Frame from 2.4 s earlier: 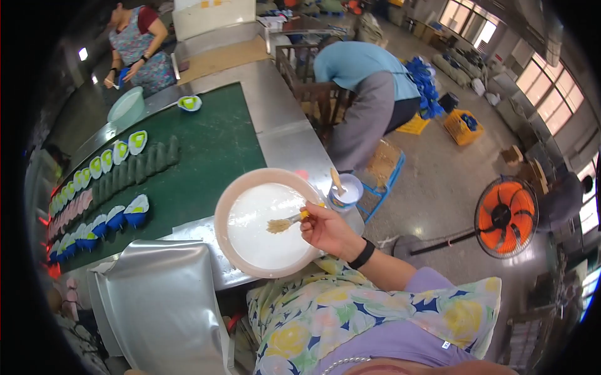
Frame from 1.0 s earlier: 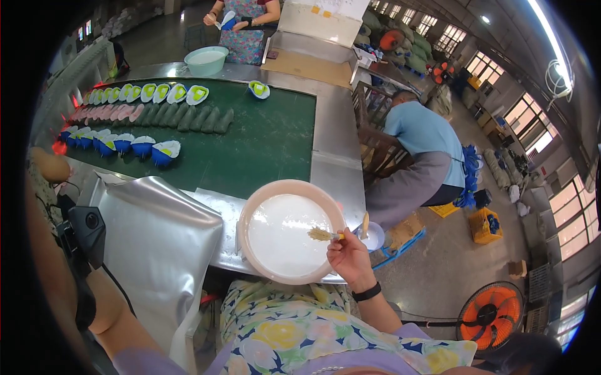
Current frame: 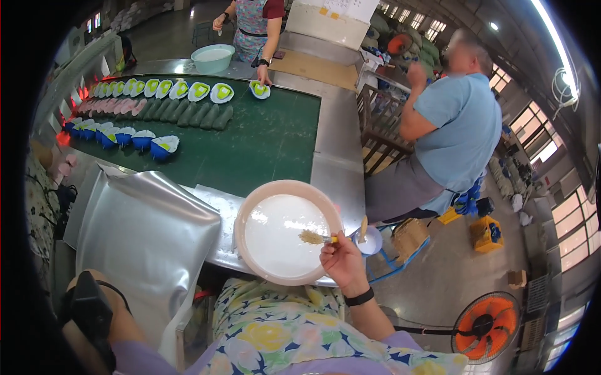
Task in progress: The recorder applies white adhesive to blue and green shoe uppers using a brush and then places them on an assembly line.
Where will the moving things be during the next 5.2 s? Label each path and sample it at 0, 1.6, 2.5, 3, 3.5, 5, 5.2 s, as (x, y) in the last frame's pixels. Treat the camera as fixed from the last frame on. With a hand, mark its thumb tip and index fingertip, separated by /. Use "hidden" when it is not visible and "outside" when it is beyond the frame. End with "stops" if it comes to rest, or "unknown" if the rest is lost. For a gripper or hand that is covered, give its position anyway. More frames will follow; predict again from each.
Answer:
yellow-handled paintbrush: (325, 240) (341, 238) (340, 241) (357, 243) (339, 239) (325, 243) (316, 232)
right hand: (343, 232)/(335, 236) (363, 236)/(352, 236) (335, 251)/(341, 243) (365, 240)/(361, 237) (353, 237)/(345, 236) (337, 239)/(327, 244) (329, 228)/(319, 235)

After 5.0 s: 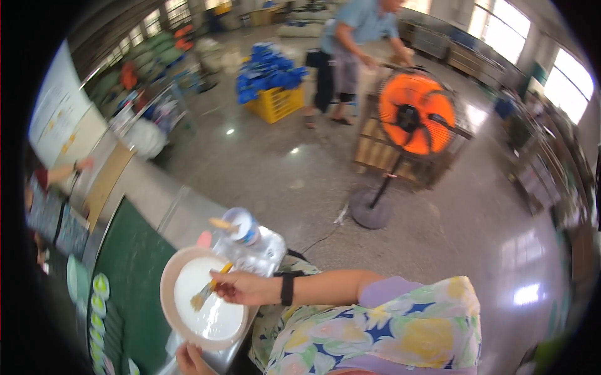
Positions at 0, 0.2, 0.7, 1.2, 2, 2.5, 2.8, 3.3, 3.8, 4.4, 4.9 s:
yellow-handled paintbrush: (211, 286) (198, 291) (199, 293) (201, 312) (197, 306) (198, 319) (200, 324) (196, 293) (203, 289) (202, 293) (201, 301)
left hand: (191, 346)/(183, 341) (193, 354)/(193, 351) (181, 338)/(179, 333) (189, 344)/(185, 338) (192, 340)/(191, 337) (193, 338)/(191, 335) (194, 338)/(193, 338) (172, 352)/(174, 350) (196, 355)/(196, 355) (186, 349)/(183, 347) (196, 337)/(194, 333)
right hand: (211, 273)/(214, 283) (198, 277)/(202, 289) (196, 275)/(198, 286) (195, 291)/(194, 302) (196, 296)/(192, 296) (204, 321)/(195, 315) (207, 328)/(197, 322) (198, 283)/(196, 286) (202, 275)/(201, 286) (204, 279)/(201, 288) (202, 288)/(198, 293)

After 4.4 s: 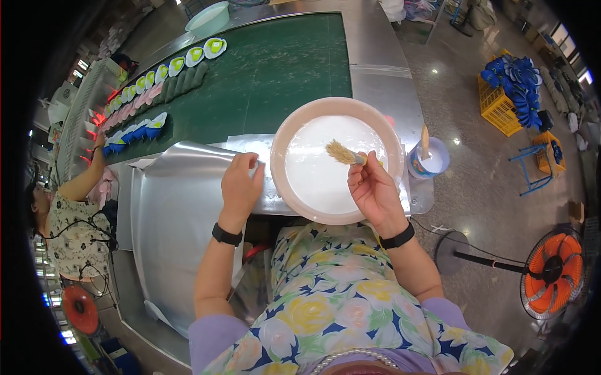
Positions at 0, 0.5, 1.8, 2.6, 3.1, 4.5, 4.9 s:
yellow-handled paintbrush: (355, 158) (347, 162) (374, 150) (388, 159) (360, 162) (348, 187) (340, 186)
left hand: (259, 166)/(258, 161) (304, 185)/(308, 178) (251, 157)/(254, 157) (251, 169)/(251, 161) (251, 169)/(248, 169) (256, 165)/(255, 165) (258, 166)/(256, 164)
right hand: (374, 154)/(362, 156) (366, 159)/(354, 154) (390, 155)/(381, 146) (400, 151)/(385, 153) (374, 155)/(363, 153) (343, 200)/(345, 190) (336, 200)/(339, 189)

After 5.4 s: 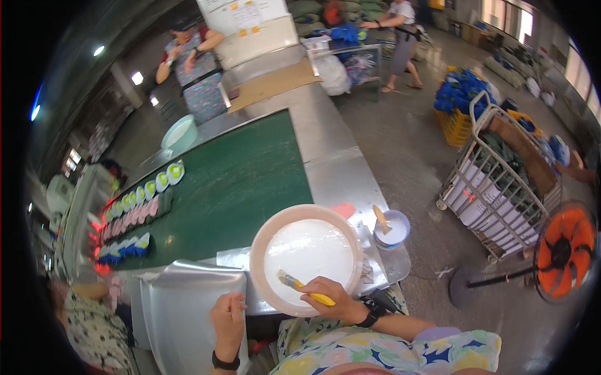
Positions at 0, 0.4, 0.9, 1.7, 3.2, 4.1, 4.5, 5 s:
yellow-handled paintbrush: (303, 289) (308, 285) (310, 283) (317, 280) (320, 277) (309, 284) stops
left hand: (238, 297)/(242, 299) (239, 307)/(235, 312) (243, 302)/(240, 302) (259, 303)/(260, 307) (242, 297)/(242, 291) (241, 302)/(247, 303) (240, 302)/(246, 299) (241, 304)/(244, 306)
right hand: (303, 301)/(302, 292) (309, 297)/(308, 288) (312, 291)/(311, 284) (320, 286)/(321, 282) (324, 283)/(324, 279) (312, 292)/(310, 284) (310, 291)/(310, 283) (307, 294)/(306, 286)

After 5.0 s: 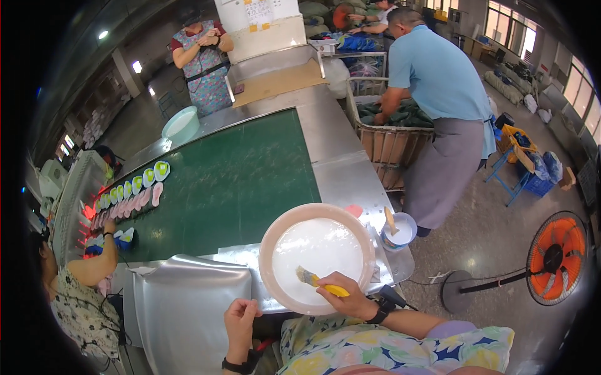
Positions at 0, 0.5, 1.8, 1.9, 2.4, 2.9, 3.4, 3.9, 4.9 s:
yellow-handled paintbrush: (321, 283) (320, 283) (324, 282) (324, 282) (330, 276) (330, 274) (332, 276) (331, 277) (330, 281)
left hand: (252, 303)/(254, 304) (253, 304)/(250, 297) (260, 302)/(262, 295) (260, 302)/(263, 296) (263, 297)/(265, 291) (268, 296)/(267, 290) (263, 293)/(267, 289) (263, 294)/(266, 290) (255, 301)/(259, 297)

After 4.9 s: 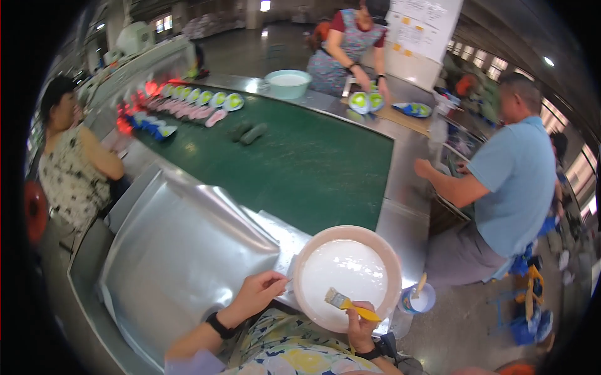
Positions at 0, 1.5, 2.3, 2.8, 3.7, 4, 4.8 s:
left hand: (284, 284)/(288, 282) (277, 280)/(278, 277) (196, 235)/(193, 217) (208, 251)/(200, 234) (237, 277)/(235, 265) (242, 275)/(241, 261) (186, 249)/(181, 239)
right hand: (350, 310)/(353, 306) (351, 313)/(353, 310) (363, 313)/(363, 308) (363, 308)/(364, 303) (364, 306)/(363, 302) (366, 307)/(367, 302) (368, 309)/(366, 304)

